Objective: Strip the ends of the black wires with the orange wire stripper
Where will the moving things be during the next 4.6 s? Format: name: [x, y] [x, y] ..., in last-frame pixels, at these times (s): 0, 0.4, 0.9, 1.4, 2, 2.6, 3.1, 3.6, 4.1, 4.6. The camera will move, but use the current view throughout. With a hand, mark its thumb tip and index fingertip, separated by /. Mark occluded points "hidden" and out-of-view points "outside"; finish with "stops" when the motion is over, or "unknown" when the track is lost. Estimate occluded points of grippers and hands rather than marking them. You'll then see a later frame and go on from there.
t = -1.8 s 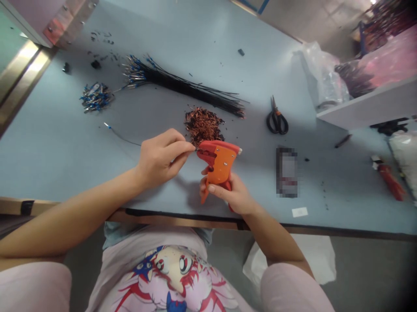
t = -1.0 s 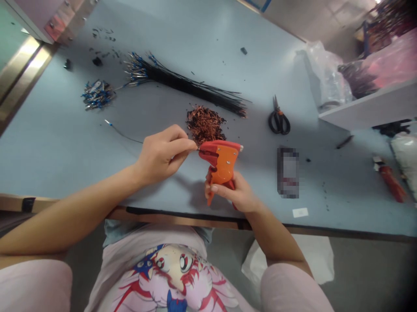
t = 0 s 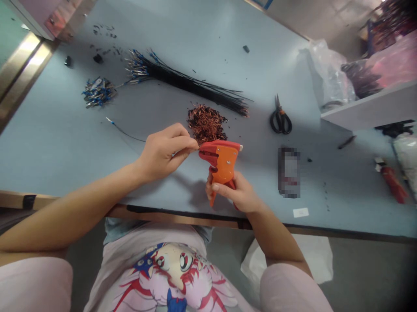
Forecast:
orange and red wire stripper: [223, 165] [225, 165] [238, 151] [231, 160] [226, 166] [225, 167] [225, 166] [240, 162] [233, 162] [207, 171]
black wire with blue tip: [141, 140] [141, 140] [131, 137] [133, 135] [137, 139] [139, 140] [140, 141] [133, 137] [136, 145] [138, 148]
left hand: [191, 146]/[197, 150] [193, 148]/[197, 150] [187, 140]/[190, 141] [191, 146]/[193, 148] [192, 147]/[195, 149] [193, 150]/[197, 152] [194, 151]/[197, 153] [190, 146]/[194, 148] [194, 163]/[196, 167] [193, 169]/[198, 170]
right hand: [212, 186]/[211, 187] [211, 185]/[217, 193] [227, 170]/[221, 165] [218, 185]/[213, 175] [213, 194]/[209, 186] [212, 190]/[211, 188] [213, 186]/[220, 195] [233, 194]/[219, 175] [219, 183]/[218, 168] [207, 179]/[209, 163]

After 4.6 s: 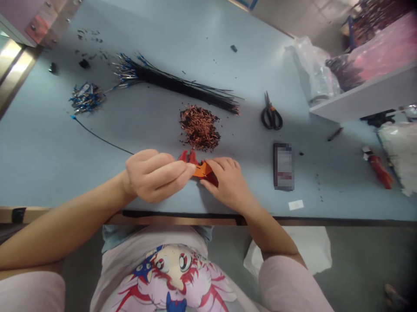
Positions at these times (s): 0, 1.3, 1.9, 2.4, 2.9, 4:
orange and red wire stripper: [202, 171] [202, 173] [202, 173] [196, 173] [224, 149] [210, 166]
black wire with blue tip: [128, 153] [143, 158] [129, 149] [117, 155] [127, 158] [146, 170]
left hand: [186, 170]/[191, 170] [195, 163]/[196, 164] [182, 144]/[184, 147] [167, 125]/[167, 128] [176, 138]/[176, 140] [207, 166]/[205, 164]
right hand: [202, 179]/[204, 163] [206, 173]/[209, 165] [234, 156]/[234, 158] [203, 180]/[203, 168] [230, 155]/[214, 153] [220, 189]/[201, 176]

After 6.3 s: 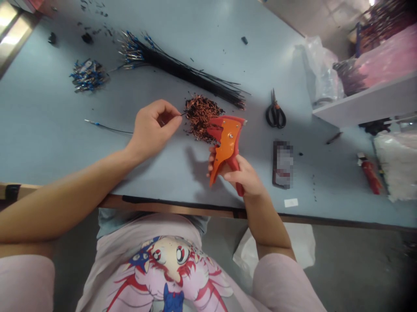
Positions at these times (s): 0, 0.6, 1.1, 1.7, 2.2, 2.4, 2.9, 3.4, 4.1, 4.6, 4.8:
orange and red wire stripper: [227, 146] [227, 152] [227, 154] [227, 155] [228, 154] [231, 151] [229, 150] [231, 154] [227, 156] [227, 156] [233, 153]
black wire with blue tip: [129, 133] [135, 118] [142, 119] [143, 119] [144, 120] [145, 122] [139, 117] [140, 115] [145, 120] [145, 121] [138, 118]
left hand: [180, 119]/[180, 121] [187, 128]/[190, 131] [193, 136]/[197, 138] [192, 137]/[201, 141] [193, 138]/[199, 142] [192, 138]/[198, 139] [189, 133]/[192, 135] [191, 132]/[193, 136] [194, 138]/[197, 142] [194, 138]/[196, 143] [190, 130]/[188, 134]
right hand: [222, 176]/[214, 151] [217, 169]/[208, 163] [217, 172]/[209, 167] [218, 173]/[208, 165] [216, 172]/[218, 182] [217, 168]/[223, 180] [223, 176]/[220, 155] [222, 174]/[214, 161] [217, 175]/[210, 167] [217, 175]/[211, 171] [222, 175]/[215, 165]

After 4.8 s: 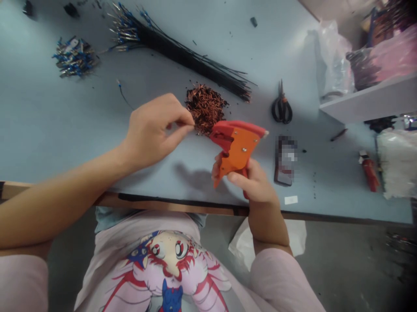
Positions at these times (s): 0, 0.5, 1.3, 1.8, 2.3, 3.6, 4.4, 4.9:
orange and red wire stripper: [238, 151] [219, 150] [218, 152] [211, 141] [203, 133] [202, 138] [188, 129] [196, 139]
black wire with blue tip: [132, 108] [118, 116] [154, 139] [143, 134] [134, 128] [129, 141] [111, 159] [171, 115]
black-handled scissors: [281, 104] [281, 104] [281, 104] [280, 106] [257, 200] [262, 238] [256, 205] [264, 114]
left hand: [192, 124]/[190, 128] [189, 105]/[171, 108] [216, 156]/[212, 151] [214, 146]/[210, 136] [207, 140]/[202, 126] [204, 152]/[209, 146] [193, 117]/[186, 111] [201, 131]/[195, 127]
right hand: [226, 175]/[218, 162] [214, 171]/[206, 158] [215, 191]/[201, 180] [275, 110]/[278, 111] [270, 219]/[247, 181] [279, 274]/[237, 208] [251, 212]/[243, 182] [269, 124]/[270, 118]

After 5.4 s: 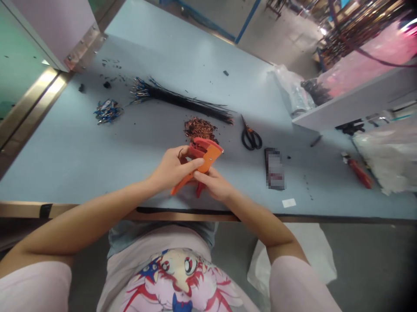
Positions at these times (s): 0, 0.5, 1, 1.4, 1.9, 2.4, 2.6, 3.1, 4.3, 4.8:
orange and red wire stripper: [204, 163] [230, 146] [213, 154] [217, 160] [215, 161] [216, 162] [216, 161] [215, 161] [218, 156] [217, 160]
black wire with blue tip: [180, 154] [146, 188] [159, 181] [196, 145] [194, 146] [196, 149] [196, 149] [145, 164] stops
left hand: [206, 160]/[202, 158] [188, 141]/[183, 148] [183, 137]/[184, 141] [191, 147]/[193, 149] [190, 146]/[192, 150] [192, 152]/[195, 154] [191, 152]/[194, 154] [190, 153]/[192, 154] [187, 149]/[188, 151] [188, 150]/[189, 150]
right hand: [193, 172]/[185, 172] [218, 167]/[217, 151] [205, 170]/[201, 163] [209, 176]/[203, 169] [206, 178]/[203, 172] [206, 177]/[204, 176] [206, 176]/[205, 176] [205, 177]/[205, 176] [213, 168]/[208, 167] [208, 178]/[206, 174]

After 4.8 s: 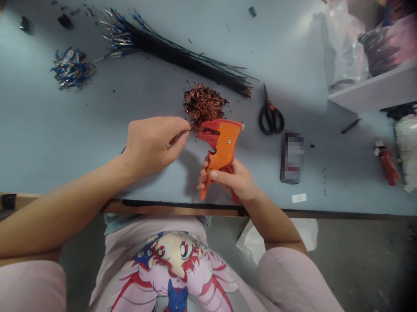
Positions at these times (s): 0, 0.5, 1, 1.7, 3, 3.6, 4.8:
orange and red wire stripper: [223, 150] [221, 152] [222, 152] [226, 148] [241, 136] [221, 152] [228, 148]
black wire with blue tip: [124, 150] [127, 151] [194, 138] [192, 129] [190, 129] [196, 135] [192, 132]
left hand: [183, 134]/[186, 133] [187, 138]/[187, 139] [184, 139]/[184, 147] [182, 133]/[186, 134] [185, 132]/[188, 132] [188, 138]/[192, 139] [184, 135]/[188, 136]
right hand: [208, 174]/[206, 167] [206, 175]/[205, 171] [207, 170]/[216, 182] [215, 170]/[210, 164] [220, 154]/[221, 146] [208, 179]/[206, 170] [221, 170]/[212, 164]

